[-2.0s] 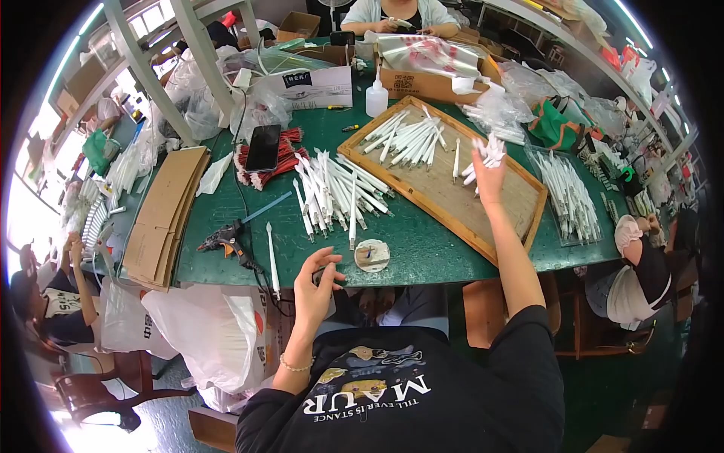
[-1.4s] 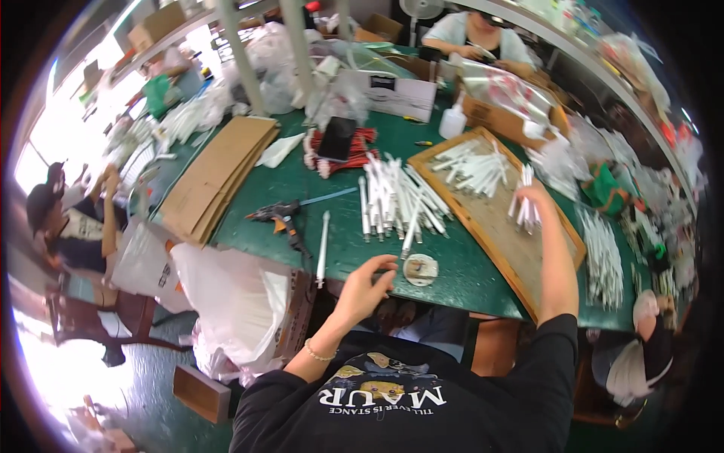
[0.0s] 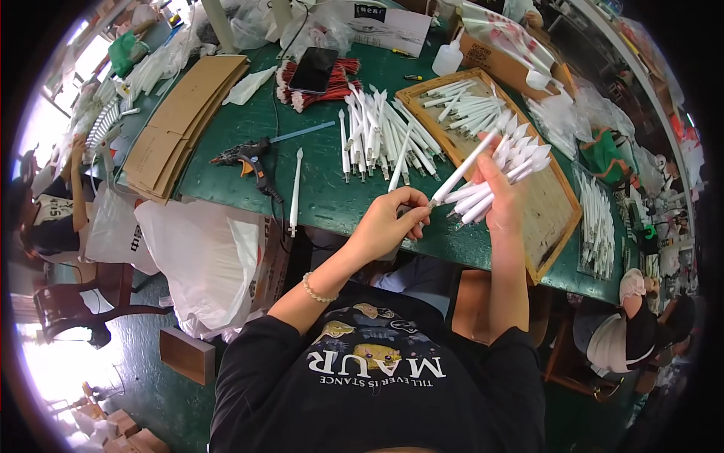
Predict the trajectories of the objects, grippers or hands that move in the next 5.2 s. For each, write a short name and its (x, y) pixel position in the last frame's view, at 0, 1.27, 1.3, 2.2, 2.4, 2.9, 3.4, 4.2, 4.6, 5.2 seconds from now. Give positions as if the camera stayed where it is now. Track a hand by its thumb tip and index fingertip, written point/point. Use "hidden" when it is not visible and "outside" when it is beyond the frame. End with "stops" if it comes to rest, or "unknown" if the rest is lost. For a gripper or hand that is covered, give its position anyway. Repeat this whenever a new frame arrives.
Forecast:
small white remote control: hidden (391, 231) (390, 231) (392, 241) (391, 242) (390, 243) hidden hidden hidden (409, 280)
bunch of white LED candles: (496, 176) (493, 207) (493, 208) (484, 202) (482, 201) (482, 201) (542, 203) (521, 219) (492, 228) (488, 237)
left hand: (426, 211)/(426, 210) (410, 214)/(408, 191) (406, 213)/(404, 191) (402, 216)/(400, 202) stops
right hand: (478, 159)/(481, 141) (471, 194)/(481, 186) (472, 193)/(481, 186) (463, 189)/(470, 184) (458, 190)/(467, 184) (459, 189)/(468, 183) (536, 181)/(538, 187) (514, 198)/(516, 182) (476, 214)/(476, 199) (476, 243)/(466, 213)

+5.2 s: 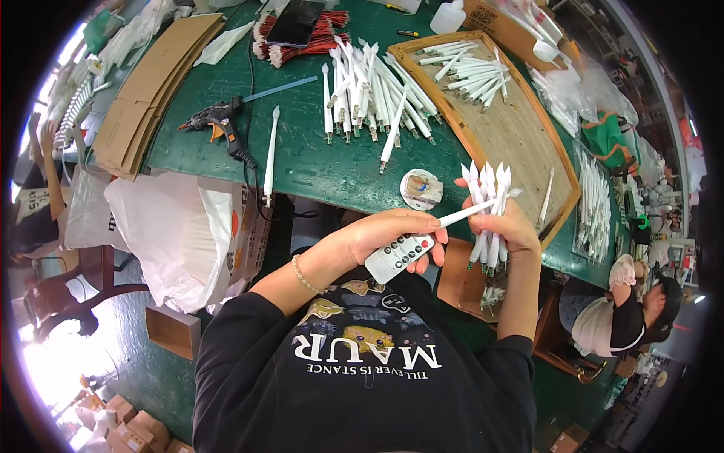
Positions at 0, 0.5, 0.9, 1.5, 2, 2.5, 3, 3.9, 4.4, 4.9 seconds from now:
small white remote control: (399, 256) (404, 257) (421, 253) (392, 250) (384, 208) stops
bunch of white LED candles: (489, 213) (497, 205) (485, 205) (509, 189) (490, 179) (488, 179) (484, 178) (483, 177) (573, 207) (495, 181)
left hand: (436, 220)/(441, 241) (441, 220)/(446, 239) (452, 213)/(459, 228) (426, 218)/(434, 218) (399, 184)/(399, 168) stops
right hand: (476, 219)/(464, 183) (482, 198)/(475, 173) (473, 192)/(473, 185) (498, 166)/(501, 161) (471, 158)/(474, 154) (469, 158)/(473, 159) (465, 157)/(467, 158) (465, 157)/(468, 158) (564, 188)/(566, 185) (477, 171)/(481, 170)

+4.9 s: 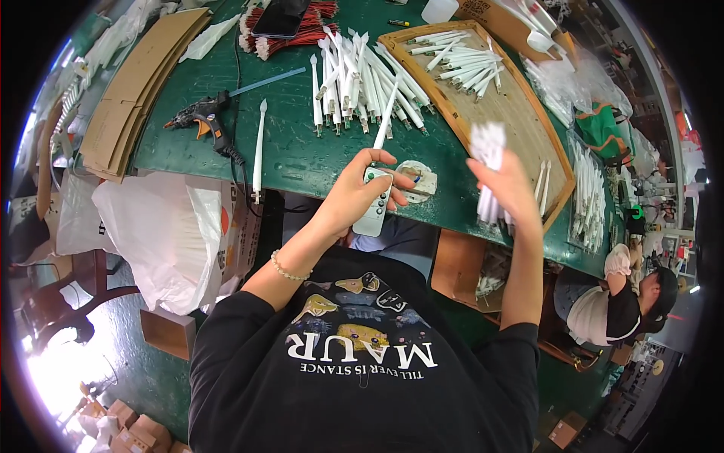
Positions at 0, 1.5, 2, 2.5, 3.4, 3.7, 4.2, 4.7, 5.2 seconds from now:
bunch of white LED candles: (490, 172) (510, 139) (502, 177) (470, 163) (459, 158) (547, 176) (533, 192) (473, 166) (466, 166)
right hand: (472, 163)/(476, 161) (528, 114)/(505, 102) (479, 166)/(465, 168) (446, 164)/(450, 164) (438, 161)/(442, 159) (532, 178)/(531, 189) (535, 178)/(511, 176) (449, 163)/(450, 164) (450, 163)/(450, 157)

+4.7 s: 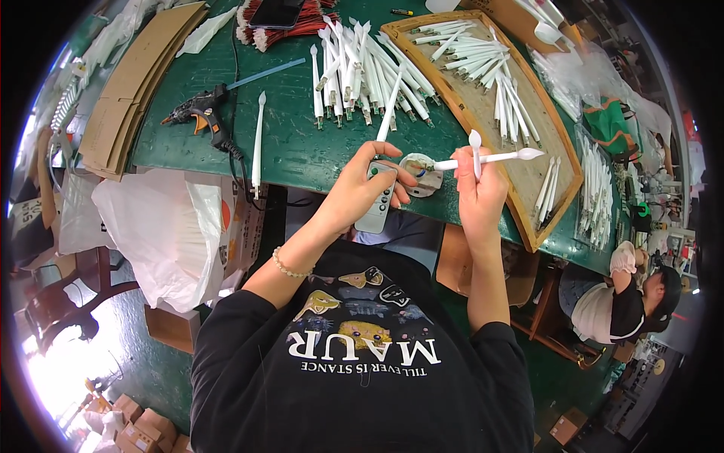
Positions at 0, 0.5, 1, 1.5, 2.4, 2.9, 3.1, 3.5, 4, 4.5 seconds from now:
bunch of white LED candles: (481, 160) (469, 157) (455, 148) (461, 150) (510, 178) (485, 158) (478, 158) (472, 155) (469, 149) (496, 142)
right hand: (456, 156)/(457, 158) (457, 156)/(456, 150) (440, 159)/(447, 148) (447, 158)/(451, 149) (509, 162)/(485, 171) (455, 154)/(455, 156) (451, 156)/(455, 157) (450, 157)/(450, 160) (446, 158)/(444, 159) (484, 151)/(475, 158)

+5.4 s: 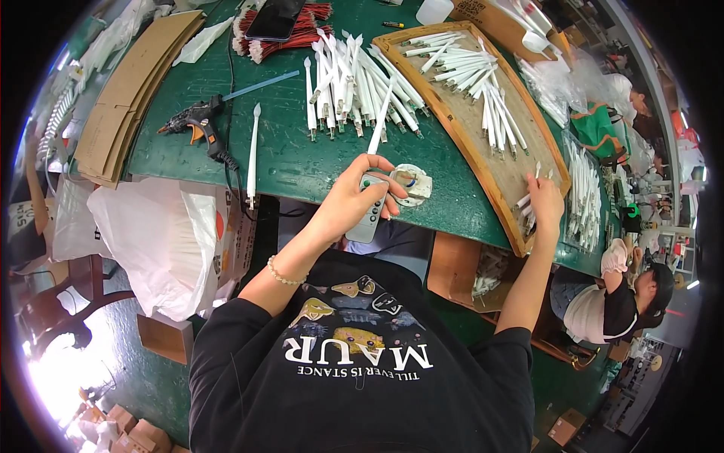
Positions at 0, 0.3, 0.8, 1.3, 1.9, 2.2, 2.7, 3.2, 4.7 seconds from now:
small bunch of white LED candles: (500, 119) (500, 119) (488, 107) (501, 142) (468, 159) (466, 158) (463, 157) (513, 162) (469, 160)
right hand: (531, 173)/(536, 188) (515, 128)/(527, 124) (490, 116)/(497, 115) (490, 132)/(485, 139) (443, 159)/(437, 158) (440, 160)/(435, 159) (438, 162)/(433, 160) (496, 160)/(494, 174) (450, 151)/(460, 159)

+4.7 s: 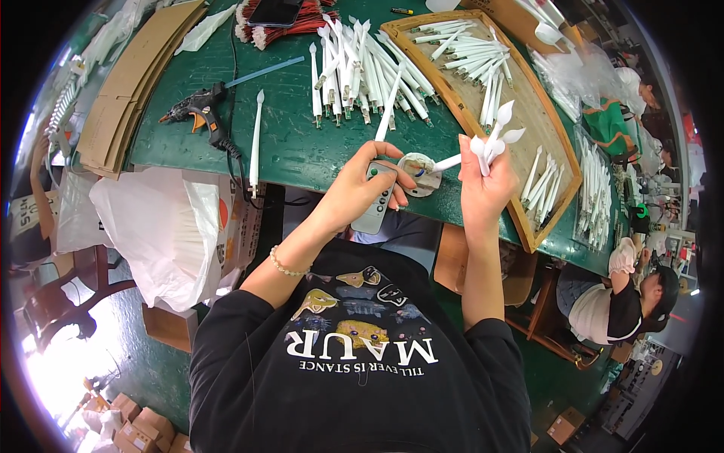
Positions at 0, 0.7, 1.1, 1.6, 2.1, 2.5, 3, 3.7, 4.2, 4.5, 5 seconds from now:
small bunch of white LED candles: (484, 149) (477, 145) (480, 147) (560, 157) (511, 148) (473, 146) (472, 157) (464, 150) (463, 142) (461, 141) (489, 137)
right hand: (461, 141)/(472, 150) (452, 139)/(463, 143) (454, 139)/(464, 144) (554, 154)/(555, 168) (504, 143)/(487, 149) (450, 147)/(451, 149) (451, 161)/(456, 154) (446, 155)/(446, 151) (444, 154)/(445, 145) (445, 147)/(446, 149) (472, 142)/(474, 148)

